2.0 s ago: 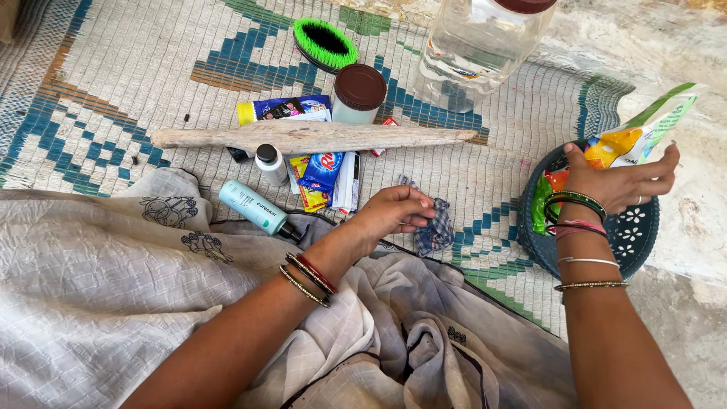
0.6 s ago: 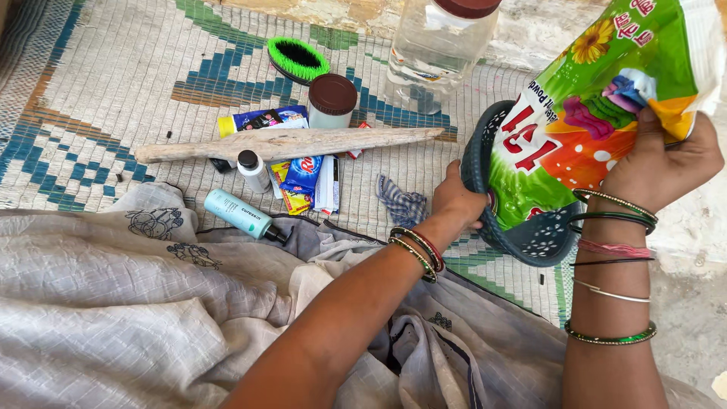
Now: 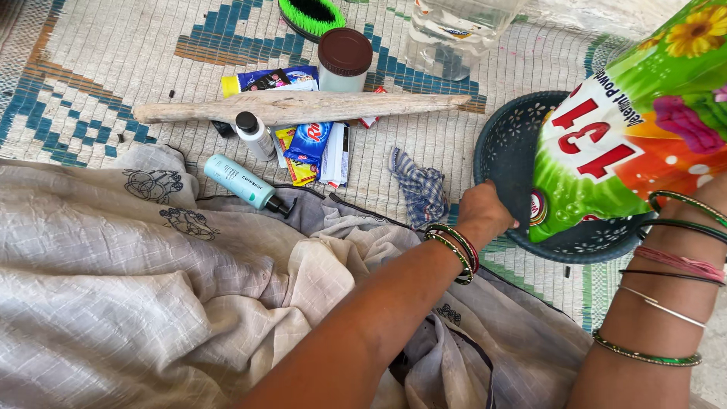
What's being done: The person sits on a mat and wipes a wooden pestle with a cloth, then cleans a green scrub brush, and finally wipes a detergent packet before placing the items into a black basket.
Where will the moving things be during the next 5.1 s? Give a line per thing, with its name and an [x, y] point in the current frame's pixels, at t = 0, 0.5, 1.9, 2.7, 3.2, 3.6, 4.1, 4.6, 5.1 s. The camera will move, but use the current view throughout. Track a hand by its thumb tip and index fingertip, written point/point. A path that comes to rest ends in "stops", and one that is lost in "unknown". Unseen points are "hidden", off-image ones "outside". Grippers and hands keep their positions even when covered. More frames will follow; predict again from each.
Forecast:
green detergent powder packet: [630, 136] [651, 166] [380, 117] [372, 116] [349, 107] [360, 94] [333, 102] [340, 96] [336, 95]
blue checkered cloth: [419, 189] [419, 189] [401, 197] [467, 114] [371, 162] [317, 51] [381, 69] [428, 145] [429, 125]
left hand: [512, 226]/[486, 191] [541, 263]/[534, 166] [351, 104]/[367, 97] [291, 3]/[307, 11] [297, 86]/[331, 28] [285, 79]/[317, 5] [284, 88]/[322, 25] [281, 85]/[320, 22] [280, 82]/[311, 19]
right hand: [710, 121]/[709, 105] outside [404, 205]/[410, 172] [498, 106]/[504, 98] [377, 180]/[378, 152] [332, 102]/[338, 62] [384, 89]/[392, 61] [405, 162]/[423, 153] [417, 153]/[427, 148]

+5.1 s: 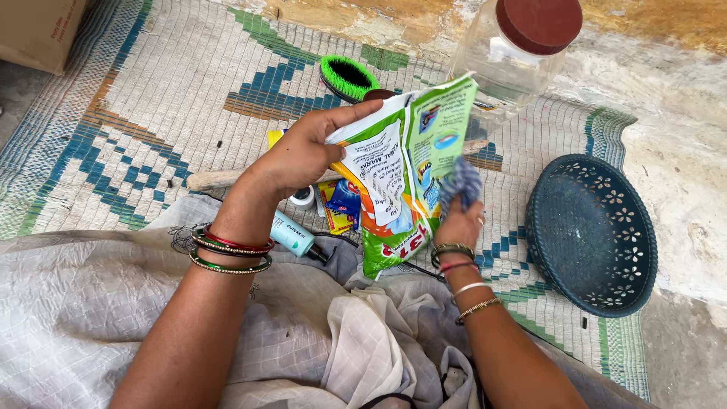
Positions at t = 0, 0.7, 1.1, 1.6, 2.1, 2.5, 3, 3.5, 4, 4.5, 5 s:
green detergent powder packet: [403, 173] [395, 166] [420, 165] [410, 154] [401, 167] [423, 162] [401, 173] [399, 173] [390, 174] [383, 177] [413, 188]
blue checkered cloth: [461, 184] [416, 202] [368, 151] [373, 183] [424, 227] [377, 133] [393, 118] [463, 213] [428, 160] [410, 114] [494, 194]
left hand: [350, 159]/[384, 107] [346, 141]/[371, 101] [352, 129]/[372, 111] [366, 139]/[377, 99] [351, 112]/[356, 79] [356, 113]/[369, 89] [370, 125]/[373, 104] [345, 108]/[355, 108] [341, 108]/[361, 118] [346, 108]/[366, 118] [386, 122]/[413, 136]
right hand: [448, 209]/[456, 204] [412, 237]/[416, 209] [365, 207]/[368, 180] [364, 200]/[376, 182] [410, 251]/[421, 227] [378, 193]/[385, 168] [385, 152]/[407, 118] [456, 231]/[471, 214] [424, 191]/[435, 160] [408, 150]/[425, 102] [499, 197]/[506, 176]

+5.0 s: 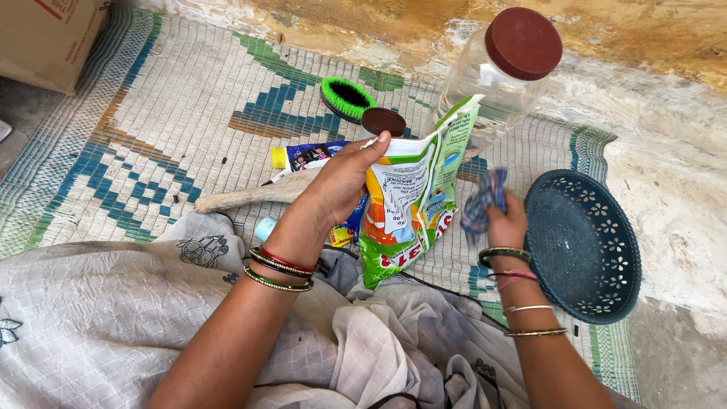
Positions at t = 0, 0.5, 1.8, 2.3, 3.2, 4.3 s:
green detergent powder packet: [411, 195] [418, 217] [425, 186] [408, 173] [406, 194] [404, 188]
blue checkered cloth: [485, 202] [480, 168] [470, 234] [399, 202] [467, 200] [385, 208]
left hand: [386, 134]/[410, 147] [422, 158]/[436, 173] [396, 183]/[412, 146] [362, 184]/[382, 137] [363, 189]/[381, 133] [368, 198]/[374, 129]
right hand: [490, 205]/[496, 185] [487, 180]/[485, 166] [460, 254]/[466, 230] [418, 231]/[411, 191] [466, 224]/[464, 206] [377, 230]/[383, 192]

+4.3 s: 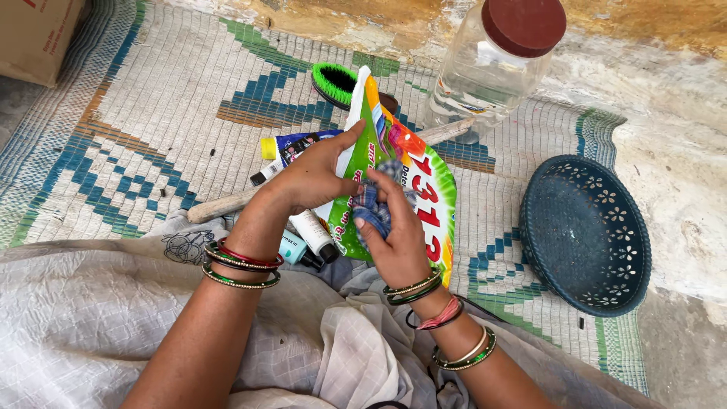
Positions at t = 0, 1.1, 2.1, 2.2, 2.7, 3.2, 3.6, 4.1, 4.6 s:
green detergent powder packet: [398, 182] [392, 193] [409, 190] [409, 191] [391, 188] [387, 198] [401, 204] [398, 203] [396, 187]
blue checkered cloth: [377, 202] [455, 243] [370, 167] [371, 142] [426, 187] [426, 171] [379, 159] [456, 228] [410, 217]
left hand: [360, 193]/[366, 119] [354, 196]/[360, 121] [355, 194]/[363, 115] [354, 193]/[364, 112] [364, 187]/[370, 109] [355, 183]/[395, 124] [359, 178]/[374, 114] [363, 180]/[379, 119] [356, 175]/[377, 123]
right hand: [369, 225]/[375, 186] [445, 250]/[462, 234] [372, 169]/[377, 132] [376, 160]/[374, 116] [426, 190]/[431, 164] [441, 209]/[421, 175] [381, 162]/[382, 127] [455, 246]/[456, 219] [420, 251]/[404, 209]

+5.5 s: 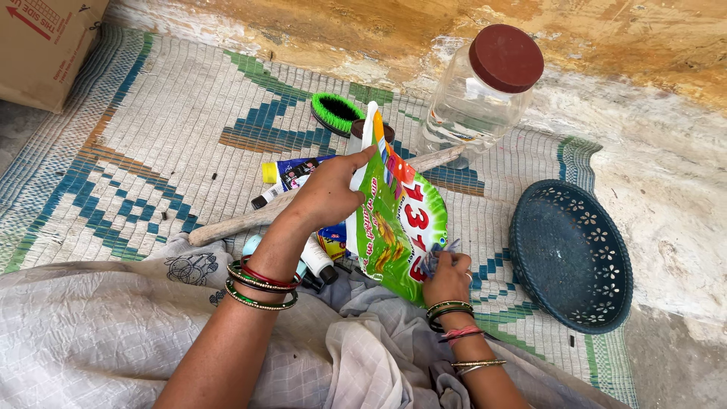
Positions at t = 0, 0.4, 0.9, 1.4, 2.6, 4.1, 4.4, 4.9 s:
green detergent powder packet: [394, 218] [413, 213] [399, 207] [392, 219] [409, 212] [578, 201] [690, 194] [647, 237]
blue checkered cloth: [438, 257] [369, 207] [392, 235] [442, 237] [374, 230] [479, 307] stops
left hand: [360, 197]/[376, 144] [357, 194]/[377, 144] [362, 196]/[374, 148] [361, 197]/[380, 145] [356, 200]/[374, 148] [450, 217]/[447, 174] [443, 227]/[444, 195] [343, 200]/[339, 183]
right hand: [433, 278]/[436, 250] [372, 238]/[373, 193] [388, 237]/[393, 210] [442, 270]/[433, 237] [375, 246]/[378, 203] [585, 244]/[595, 229] outside [644, 286]/[666, 298]

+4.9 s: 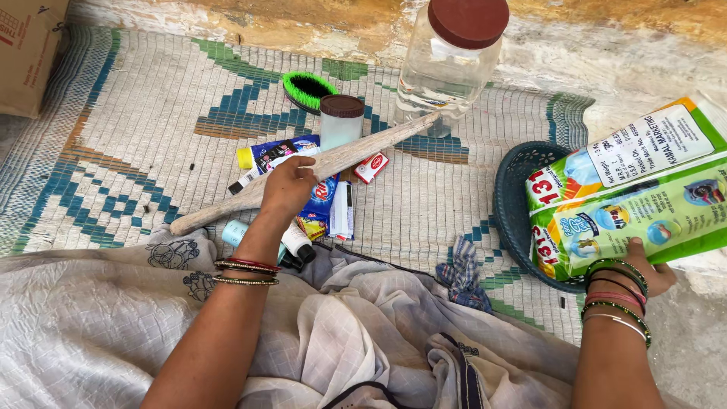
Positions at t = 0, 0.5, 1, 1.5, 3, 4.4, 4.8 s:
green detergent powder packet: [627, 191] [583, 203] stops
small white bottle with black cap: [298, 242] [296, 252] [318, 252] [429, 232] [505, 198] stops
blue and white wrapped soap bar: [341, 210] [341, 210] [343, 213] [456, 230] [519, 218] hidden hidden
blue Rin soap bar: [319, 197] [319, 197] [319, 197] [319, 197] [338, 193] [558, 213] [548, 191]
small yellow soap packet: [311, 227] [311, 227] [311, 227] [311, 227] [315, 195] [543, 189] [514, 198]
left hand: [316, 181]/[313, 164] [316, 234]/[276, 213] [334, 234]/[295, 215] [440, 217]/[407, 197] [323, 206]/[290, 201] [544, 209]/[542, 191] [419, 173]/[421, 166]
right hand: [631, 242]/[655, 253] [347, 230]/[361, 207] [342, 242]/[354, 201] [463, 239]/[454, 217] [339, 212]/[341, 185] [568, 226]/[565, 212] [507, 199]/[504, 187]

